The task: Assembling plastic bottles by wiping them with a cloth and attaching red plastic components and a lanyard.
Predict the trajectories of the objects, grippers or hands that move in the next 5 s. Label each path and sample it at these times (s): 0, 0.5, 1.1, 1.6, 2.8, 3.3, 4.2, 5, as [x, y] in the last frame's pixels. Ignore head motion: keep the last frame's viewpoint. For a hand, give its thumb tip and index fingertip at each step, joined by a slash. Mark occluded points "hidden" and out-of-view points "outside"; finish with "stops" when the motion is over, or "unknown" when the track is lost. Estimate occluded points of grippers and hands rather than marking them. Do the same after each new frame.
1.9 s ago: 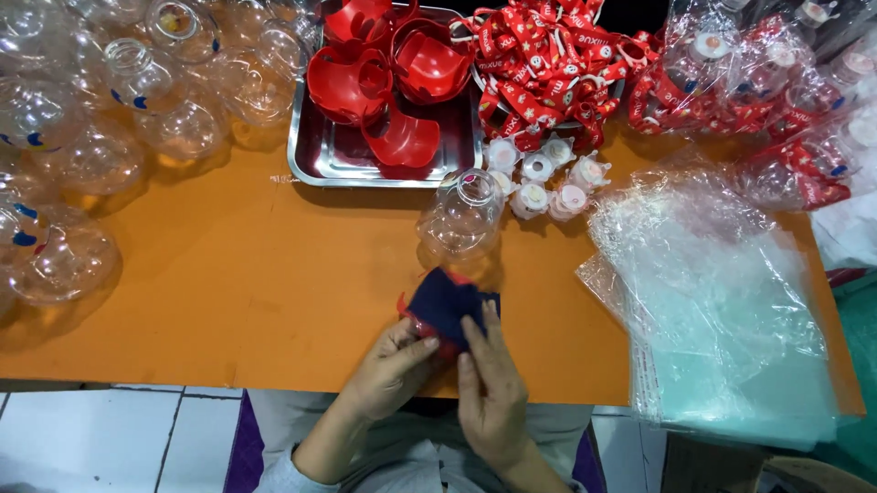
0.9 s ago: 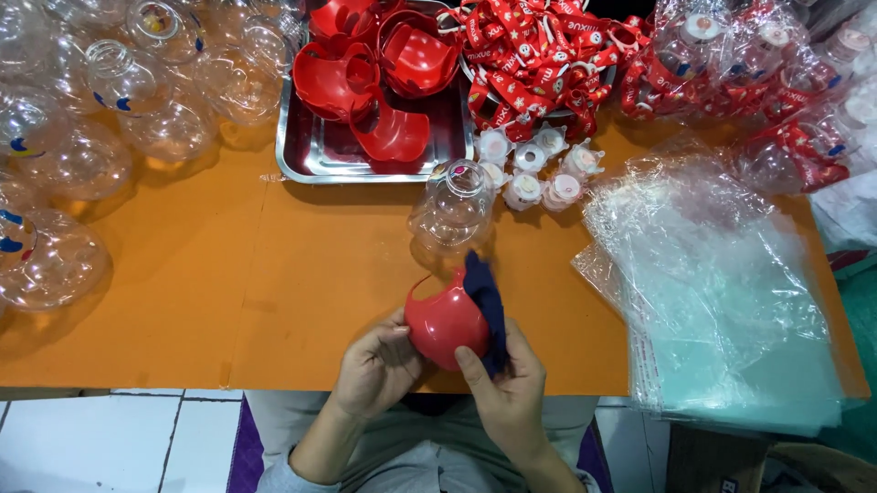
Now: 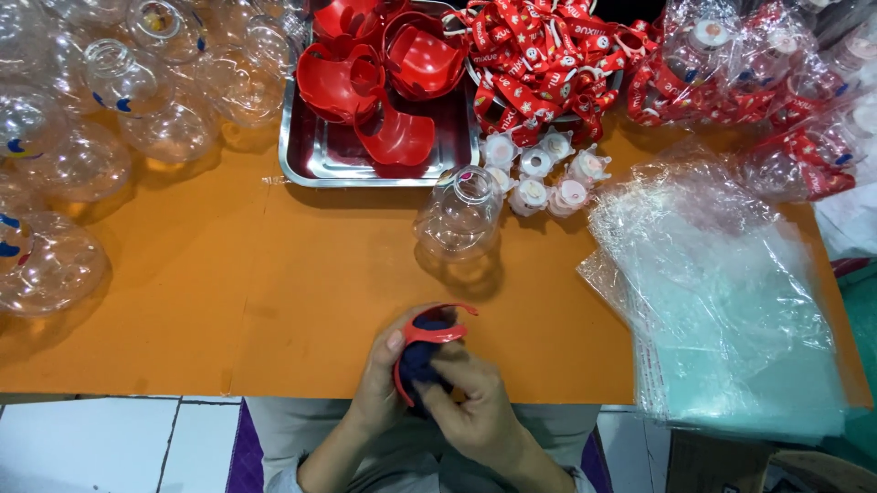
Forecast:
red plastic bottle sleeve: [422, 348] [406, 334] [402, 338] [399, 338] [398, 345] [401, 332] [403, 351] [401, 338]
navy blue cloth: [422, 359] [398, 335] [429, 320] [395, 325] [403, 335] [410, 333] [424, 322] [412, 339]
left hand: [399, 331]/[447, 313] [364, 304]/[432, 298] [378, 307]/[438, 303] [363, 302]/[424, 303] [372, 311]/[450, 313] [368, 305]/[428, 308] [380, 308]/[433, 309] [375, 307]/[436, 301]
right hand: [417, 375]/[409, 384] [401, 372]/[386, 359] [427, 331]/[435, 323] [405, 358]/[390, 345] [390, 367]/[380, 350] [403, 379]/[387, 362] [426, 348]/[430, 331] [418, 381]/[412, 376]

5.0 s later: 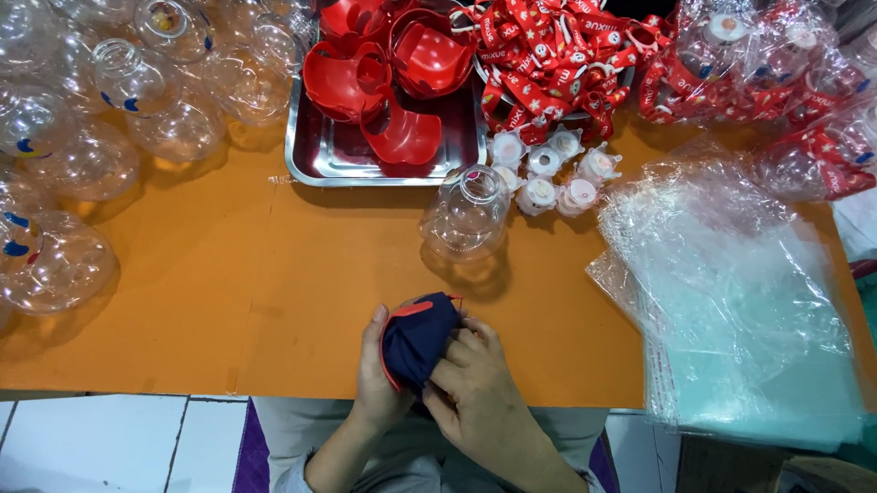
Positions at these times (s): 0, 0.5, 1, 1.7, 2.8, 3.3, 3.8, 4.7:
red plastic bottle sleeve: [407, 338] [422, 327] [425, 332] [414, 346] [426, 354] [424, 330] [420, 360] [412, 320]
navy blue cloth: [418, 340] [443, 338] [418, 361] [466, 319] [447, 311] [414, 345] [447, 324] [414, 346]
left hand: [381, 307]/[442, 301] [395, 331]/[439, 310] [391, 327]/[441, 310] [372, 318]/[436, 298] [398, 318]/[452, 319] [383, 313]/[433, 300] [391, 321]/[441, 312] [379, 313]/[428, 296]
right hand: [424, 381]/[418, 376] [431, 351]/[427, 328] [402, 364]/[388, 345] [464, 351]/[490, 318] [452, 324]/[456, 314] [423, 377]/[424, 381] [424, 344]/[424, 324] [424, 397]/[401, 362]

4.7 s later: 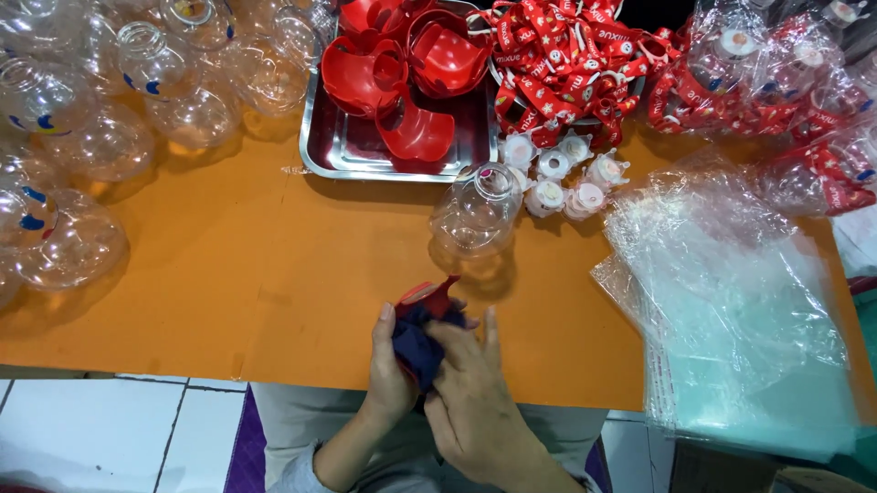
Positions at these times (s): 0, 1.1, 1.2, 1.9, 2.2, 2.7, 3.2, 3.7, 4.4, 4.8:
red plastic bottle sleeve: [419, 315] [436, 339] [435, 340] [433, 320] [427, 336] [429, 317] stops
navy blue cloth: [422, 340] [470, 287] [468, 288] [426, 350] [445, 336] [420, 353] [434, 333] [436, 322] [430, 334] [432, 356]
left hand: [388, 306]/[436, 292] [396, 304]/[443, 296] [397, 306]/[441, 295] [398, 316]/[455, 300] [403, 316]/[453, 303] [390, 320]/[449, 303] [404, 308]/[457, 314] [400, 318]/[446, 332] [398, 319]/[458, 315] [395, 316]/[447, 280]
right hand: [431, 390]/[409, 355] [481, 298]/[489, 294] [476, 296]/[483, 295] [428, 377]/[413, 363] [455, 383]/[434, 357] [430, 371]/[406, 358] [449, 360]/[416, 339] [442, 345]/[425, 318] [429, 381]/[410, 355] [418, 399]/[414, 368]

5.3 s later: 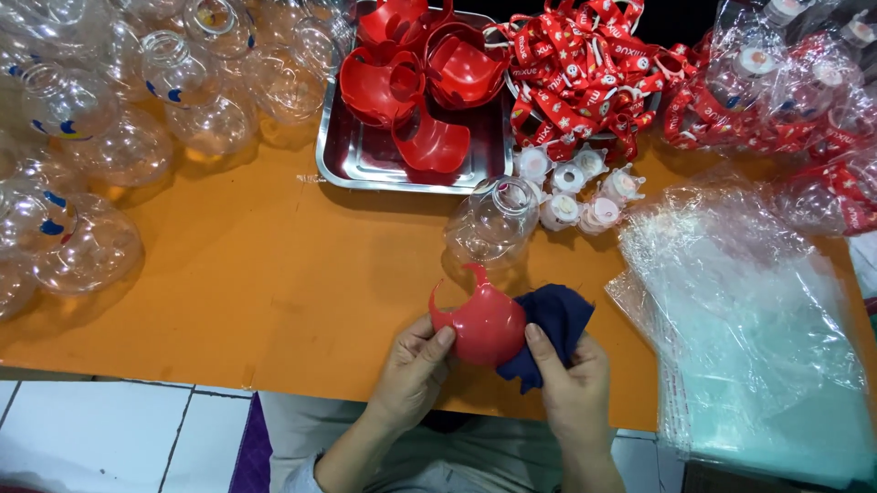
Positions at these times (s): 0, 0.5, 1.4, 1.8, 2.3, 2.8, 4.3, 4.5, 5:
red plastic bottle sleeve: [485, 326] [452, 324] [469, 302] [477, 355] [467, 344] [475, 308] [438, 351] [429, 325] [439, 339]
navy blue cloth: [551, 329] [494, 332] [491, 332] [505, 321] [504, 322] [490, 347] [481, 324] [476, 328] [490, 334]
left hand: [447, 332]/[468, 312] [447, 342]/[475, 344] [462, 389]/[448, 394] [492, 384]/[485, 404] [483, 372]/[500, 353] [428, 312]/[459, 312] [439, 386]/[446, 392] [424, 357]/[428, 379] [384, 320]/[442, 332]
right hand: [531, 329]/[528, 328] [465, 370]/[464, 324] [448, 434]/[442, 331] [514, 355]/[477, 305] [488, 369]/[500, 297] [435, 424]/[467, 341] [455, 359]/[461, 287] [446, 367]/[440, 314] [459, 381]/[493, 320]

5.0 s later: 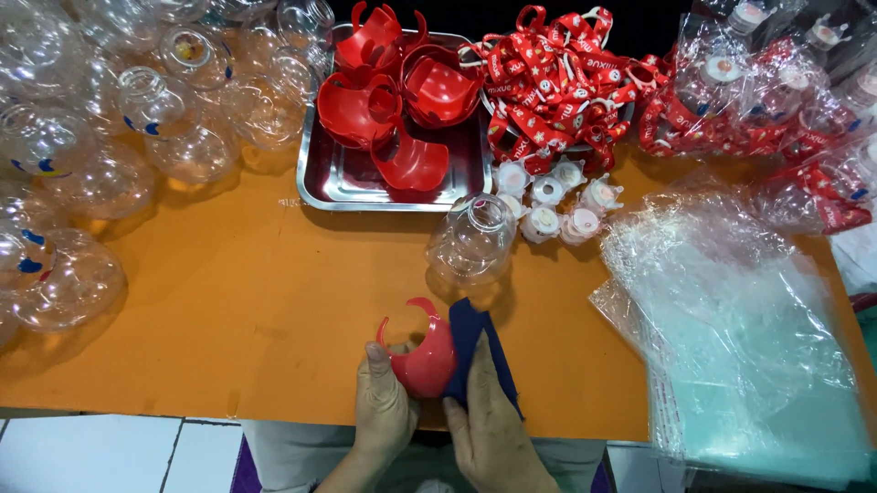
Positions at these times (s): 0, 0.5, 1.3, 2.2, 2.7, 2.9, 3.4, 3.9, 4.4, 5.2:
red plastic bottle sleeve: [425, 359] [447, 368] [503, 345] [495, 313] [495, 321] [493, 325] [483, 311] [498, 293] [496, 288] [459, 265]
navy blue cloth: [476, 352] [548, 287] [574, 300] stops
clear plastic bottle: [471, 242] [471, 242] [471, 242] [477, 246] [476, 258] [475, 263] [482, 275] [477, 267] [488, 269] [476, 259]
left hand: [368, 342]/[427, 351] [410, 348]/[438, 390] [465, 330]/[469, 340] [496, 278]/[469, 195] [484, 281]/[468, 208] [484, 286]/[467, 212] [502, 336]/[470, 224] [495, 291]/[459, 223] [478, 311]/[458, 209] [496, 307]/[463, 217]
right hand: [446, 401]/[478, 338] [559, 321]/[574, 274] [544, 321]/[522, 314] [529, 272]/[509, 279] [519, 272]/[506, 282] [516, 270]/[504, 282] [527, 263]/[506, 271] [540, 277]/[541, 250] [496, 319]/[507, 254] [499, 272]/[506, 226]

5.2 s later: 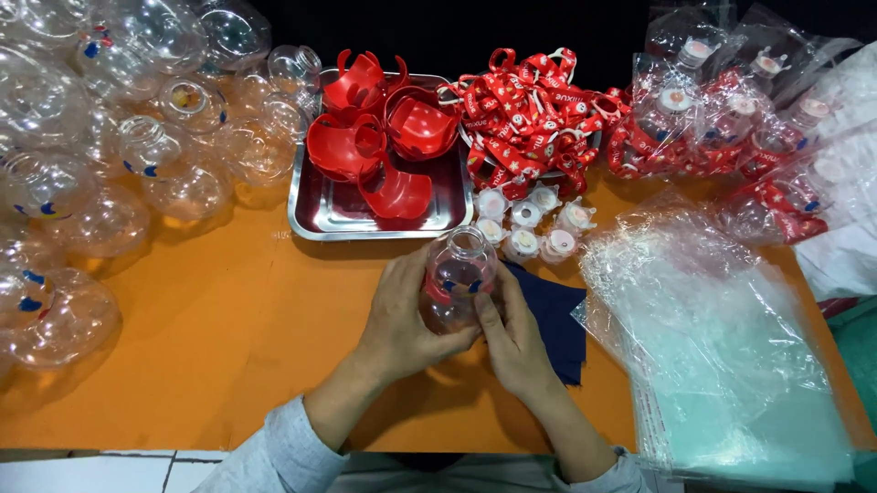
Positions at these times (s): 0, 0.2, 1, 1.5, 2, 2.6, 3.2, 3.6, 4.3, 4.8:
clear plastic bottle: [459, 282] [459, 286] [473, 298] [470, 293] [456, 289] stops
red printed lanyard: hidden hidden hidden hidden hidden hidden [530, 104] [551, 47] [717, 30] [748, 238]
left hand: [479, 328]/[443, 243] [459, 328]/[436, 247] [470, 344]/[458, 260] [469, 339]/[455, 254] [411, 298]/[389, 202] [453, 192]/[454, 193] [445, 191]/[448, 197] [444, 185]/[447, 192] [544, 212]/[513, 122] [540, 320]/[555, 328]
right hand: [479, 293]/[485, 250] [452, 322]/[475, 256] [441, 342]/[482, 262] [447, 337]/[480, 249] [512, 284]/[527, 222] [531, 166]/[538, 156] [510, 125]/[517, 116] [551, 10]/[553, 23] outside outside

